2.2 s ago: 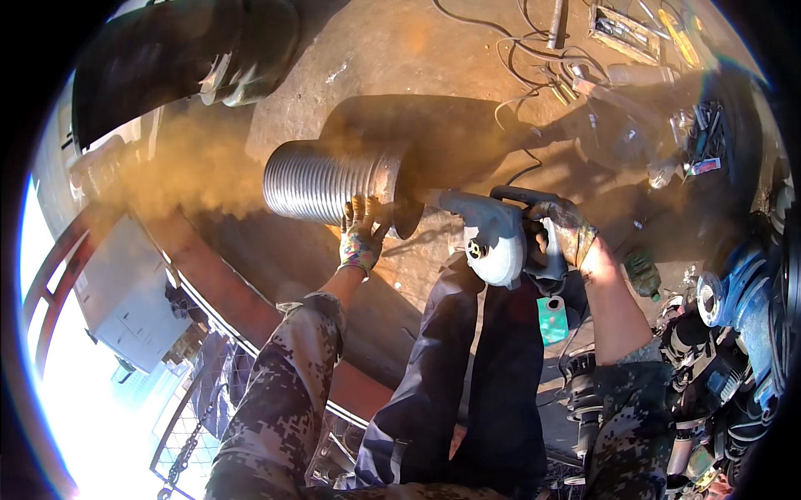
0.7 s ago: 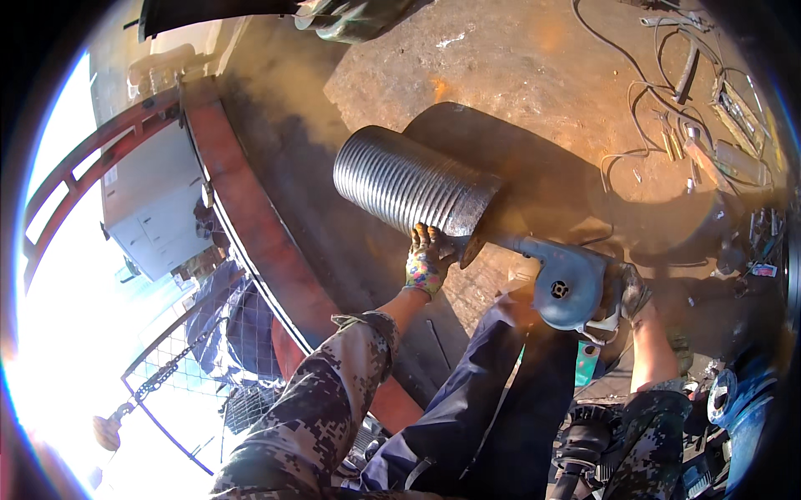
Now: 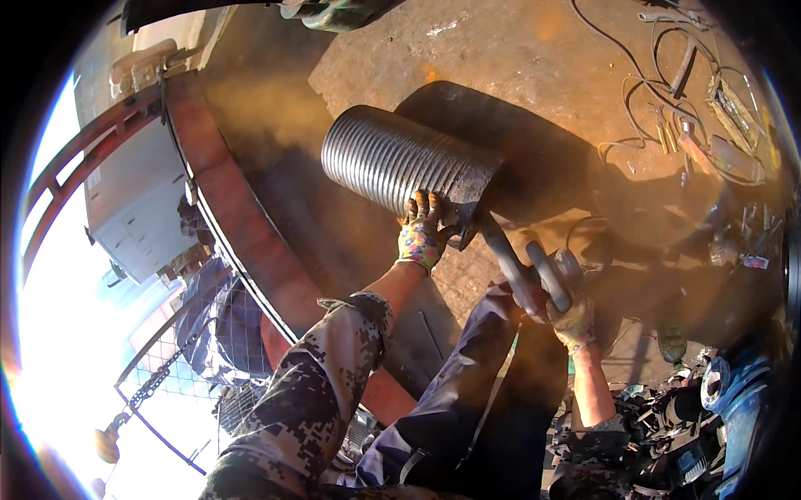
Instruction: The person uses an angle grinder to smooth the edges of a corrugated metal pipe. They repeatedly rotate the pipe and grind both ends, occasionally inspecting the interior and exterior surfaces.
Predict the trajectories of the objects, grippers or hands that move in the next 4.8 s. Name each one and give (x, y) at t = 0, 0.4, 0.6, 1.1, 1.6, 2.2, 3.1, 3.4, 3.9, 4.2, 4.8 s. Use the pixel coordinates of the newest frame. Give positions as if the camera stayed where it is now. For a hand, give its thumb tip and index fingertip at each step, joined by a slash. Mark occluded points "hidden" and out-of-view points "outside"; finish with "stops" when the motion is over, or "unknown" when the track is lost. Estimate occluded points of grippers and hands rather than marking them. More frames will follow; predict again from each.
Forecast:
ribbed metal pipe: (411, 169) (410, 164) (411, 162) (418, 148) (439, 121) (438, 82) (449, 50) (442, 51) (436, 59) (425, 87) (419, 140)
blue-gray electric blower: (536, 278) (527, 278) (526, 286) (515, 277) (530, 257) (551, 221) (589, 183) (594, 176) (574, 186) (577, 202) (575, 246)
left hand: (457, 228)/(435, 193) (457, 220)/(434, 183) (460, 212)/(437, 174) (458, 166)/(453, 136) (465, 150)/(457, 114) (480, 131)/(459, 85) (510, 71)/(487, 34) (513, 66)/(490, 29) (499, 93)/(481, 54) (477, 157)/(461, 129) (477, 187)/(465, 167)
right hand: (557, 300)/(560, 285) (522, 301)/(529, 281) (525, 304)/(526, 289) (509, 313)/(520, 300) (522, 293)/(539, 277) (553, 263)/(564, 245) (602, 220)/(605, 213) (606, 214)/(614, 196) (598, 209)/(599, 192) (611, 202)/(608, 203) (607, 247)/(602, 244)

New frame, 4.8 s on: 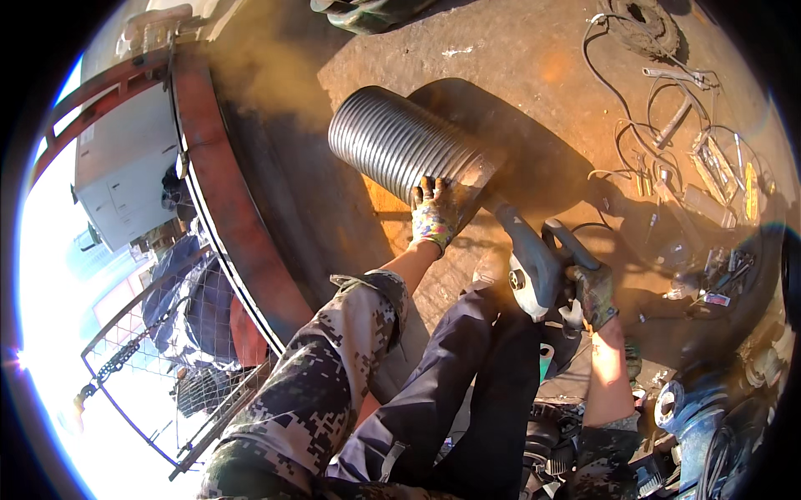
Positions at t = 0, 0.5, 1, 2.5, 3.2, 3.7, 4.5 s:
ribbed metal pipe: (411, 152) (405, 171) (395, 179) (380, 174) (377, 167) (385, 161) (384, 153)
blue-gray electric blower: (541, 266) (540, 285) (540, 304) (506, 316) (502, 330) (493, 316) (496, 310)
left hand: (458, 203)/(448, 183) (432, 238)/(426, 224) (424, 251)/(425, 236) (422, 233)/(412, 237) (407, 224)/(401, 233) (425, 210)/(408, 223) (432, 197)/(401, 209)
right hand: (570, 270)/(566, 267) (577, 278)/(567, 263) (579, 302)/(572, 309) (540, 328)/(533, 331) (534, 346)/(530, 340) (514, 332)/(510, 324) (517, 320)/(515, 316)

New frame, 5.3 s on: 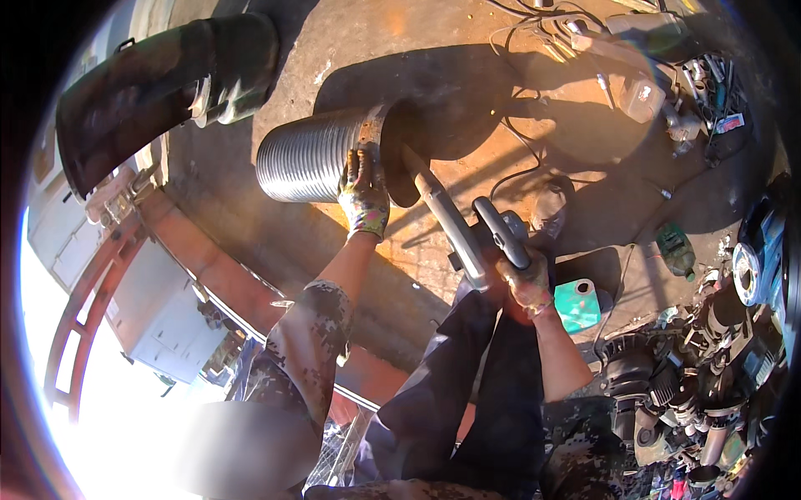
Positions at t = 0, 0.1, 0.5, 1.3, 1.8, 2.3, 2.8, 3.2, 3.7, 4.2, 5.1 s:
ribbed metal pipe: (340, 155) (336, 149) (328, 135) (320, 101) (316, 83) (305, 69) (305, 69) (305, 69) (305, 69) (305, 69) (284, 13)
blue-gray electric blower: (482, 241) (478, 235) (476, 219) (485, 173) (486, 144) (497, 138) (528, 209) (585, 232) (683, 222) (653, 197) hidden
left hand: (378, 169)/(364, 149) (375, 158)/(361, 134) (375, 137)/(354, 115) (358, 102)/(343, 83) (364, 72)/(339, 55) (361, 146)/(354, 143) (399, 334)/(403, 333) (390, 331)/(401, 331) (376, 337)/(385, 336) (376, 354)/(378, 351) (250, 61)/(257, 73)
right hand: (499, 263)/(501, 253) (498, 258)/(499, 245) (496, 246)/(499, 227) (503, 211)/(506, 189) (503, 174)/(505, 150) (511, 170)/(513, 146) (556, 258)/(566, 225) (607, 301)/(615, 273) (685, 245)/(684, 233) (645, 206)/(639, 194) outside

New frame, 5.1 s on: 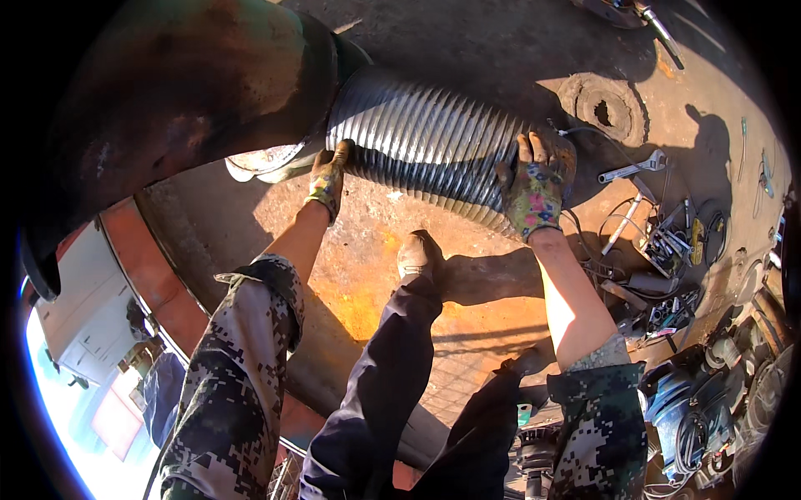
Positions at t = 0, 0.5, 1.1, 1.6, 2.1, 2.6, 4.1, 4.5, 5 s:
ribbed metal pipe: (448, 147) (440, 178) (449, 204) (471, 203) (487, 205) (523, 239) (497, 252) (492, 273) (496, 304)
left hand: (345, 141)/(332, 146) (334, 188)/(335, 188) (346, 243)/(348, 240) (370, 246)/(362, 233) (457, 297)/(419, 279) (485, 350)/(477, 333) (438, 328)/(429, 304) (441, 346)/(436, 324) (454, 360)/(453, 346)
right hand: (506, 162)/(525, 135) (479, 223)/(501, 190) (510, 241)/(521, 214) (518, 268)/(546, 246) (595, 271)/(583, 254) (646, 289)/(630, 258) (560, 246)/(594, 228) (560, 279)/(586, 259) (567, 311)/(600, 296)

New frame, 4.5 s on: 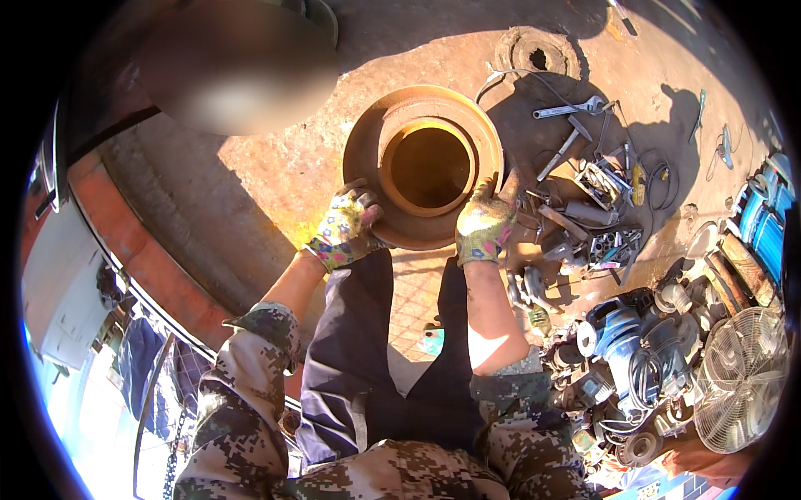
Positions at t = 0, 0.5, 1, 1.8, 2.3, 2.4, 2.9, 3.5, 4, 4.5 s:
ribbed metal pipe: (423, 166) (437, 196) (415, 190) (396, 186) (404, 193) (408, 193) (425, 202) (422, 184) (394, 171) (370, 163)
left hand: (386, 239)/(380, 217) (398, 256)/(397, 243) (396, 256)/(390, 237) (384, 253)/(382, 237) (385, 249)/(376, 230) (368, 196)/(347, 180) (365, 235)/(364, 234) (449, 244)/(457, 254) (426, 230)/(436, 243) (298, 152)/(290, 140)
right hand: (485, 179)/(510, 167) (495, 210)/(527, 202) (447, 207)/(459, 162) (408, 226)/(409, 215) (456, 208)/(470, 165) (463, 210)/(474, 165) (450, 231)/(423, 189) (381, 156)/(379, 158) (328, 137)/(320, 136) (490, 265)/(493, 257)

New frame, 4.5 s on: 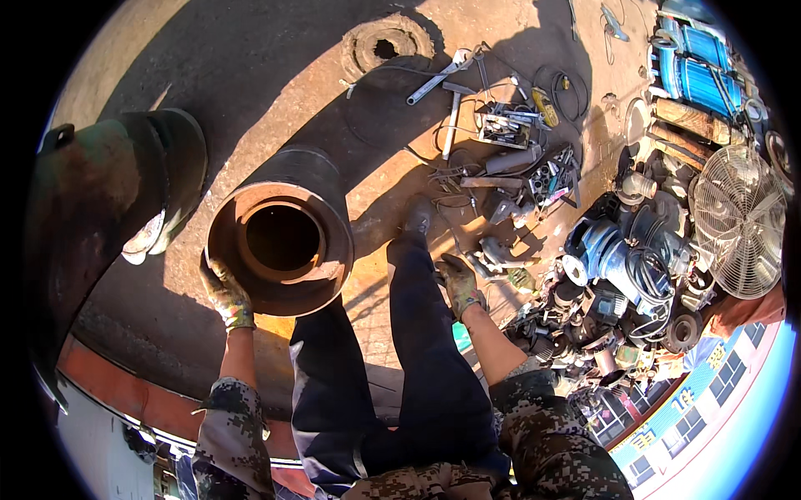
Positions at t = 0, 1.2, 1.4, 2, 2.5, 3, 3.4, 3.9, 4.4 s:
ribbed metal pipe: (283, 235) (253, 232) (244, 236) (251, 276) (283, 247) (280, 245) (280, 245) (295, 240) (297, 224)
flat metal file: hidden hidden hidden hidden hidden (476, 230) (426, 300) (306, 252) hidden
left hand: (216, 263)/(206, 254) (190, 271)/(179, 268) (182, 281)/(168, 278) (182, 332)/(166, 327) (209, 290)/(193, 296) (455, 277)/(442, 267) (403, 328)/(398, 324) (253, 287)/(250, 284) (266, 280)/(252, 278)
right hand: (439, 265)/(439, 256) (476, 301)/(473, 298) (485, 270)/(482, 267) (490, 104)/(498, 104) (504, 105)/(505, 106) (468, 252)/(464, 246) (478, 288)/(459, 281) (326, 245)/(330, 237) (331, 231)/(334, 221)

